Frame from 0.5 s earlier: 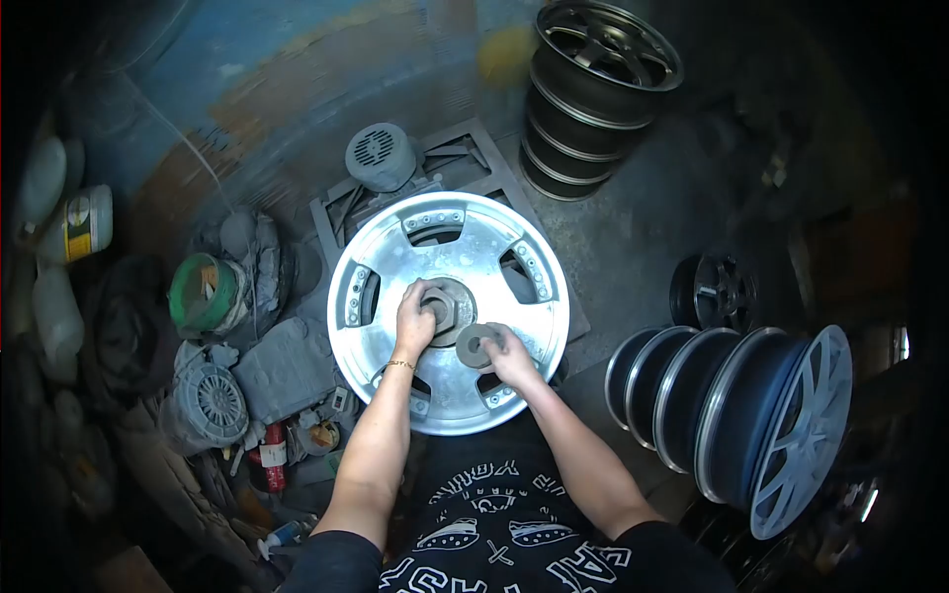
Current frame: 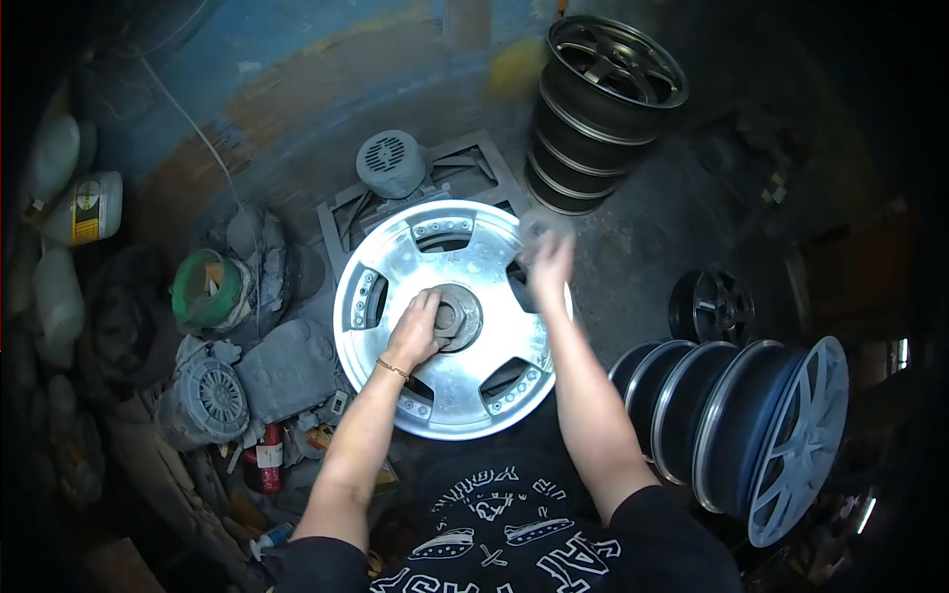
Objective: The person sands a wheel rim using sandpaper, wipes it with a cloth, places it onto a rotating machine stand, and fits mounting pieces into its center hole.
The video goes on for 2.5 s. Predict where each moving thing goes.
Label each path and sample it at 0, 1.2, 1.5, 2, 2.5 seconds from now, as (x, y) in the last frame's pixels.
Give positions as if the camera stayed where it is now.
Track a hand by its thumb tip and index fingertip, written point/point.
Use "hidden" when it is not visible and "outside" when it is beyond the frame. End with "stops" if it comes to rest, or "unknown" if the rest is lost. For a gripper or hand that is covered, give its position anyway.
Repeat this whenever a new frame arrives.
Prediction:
silver five-spoke wheel rim: (451, 319) (451, 321) (453, 318) (447, 321) (335, 409)
dark round washer disc: (544, 233) (553, 271) (568, 200) (482, 292) (304, 440)
dark metal mounting nut: (445, 317) (445, 318) (443, 315) (443, 317) (347, 455)
left hand: (442, 339)/(436, 293) (452, 348)/(432, 289) (453, 338)/(429, 298) (450, 340)/(431, 299) (309, 444)/(335, 421)
right hand: (540, 245)/(549, 231) (556, 271)/(565, 260) (570, 206)/(580, 198) (487, 281)/(489, 269) (332, 468)/(298, 431)

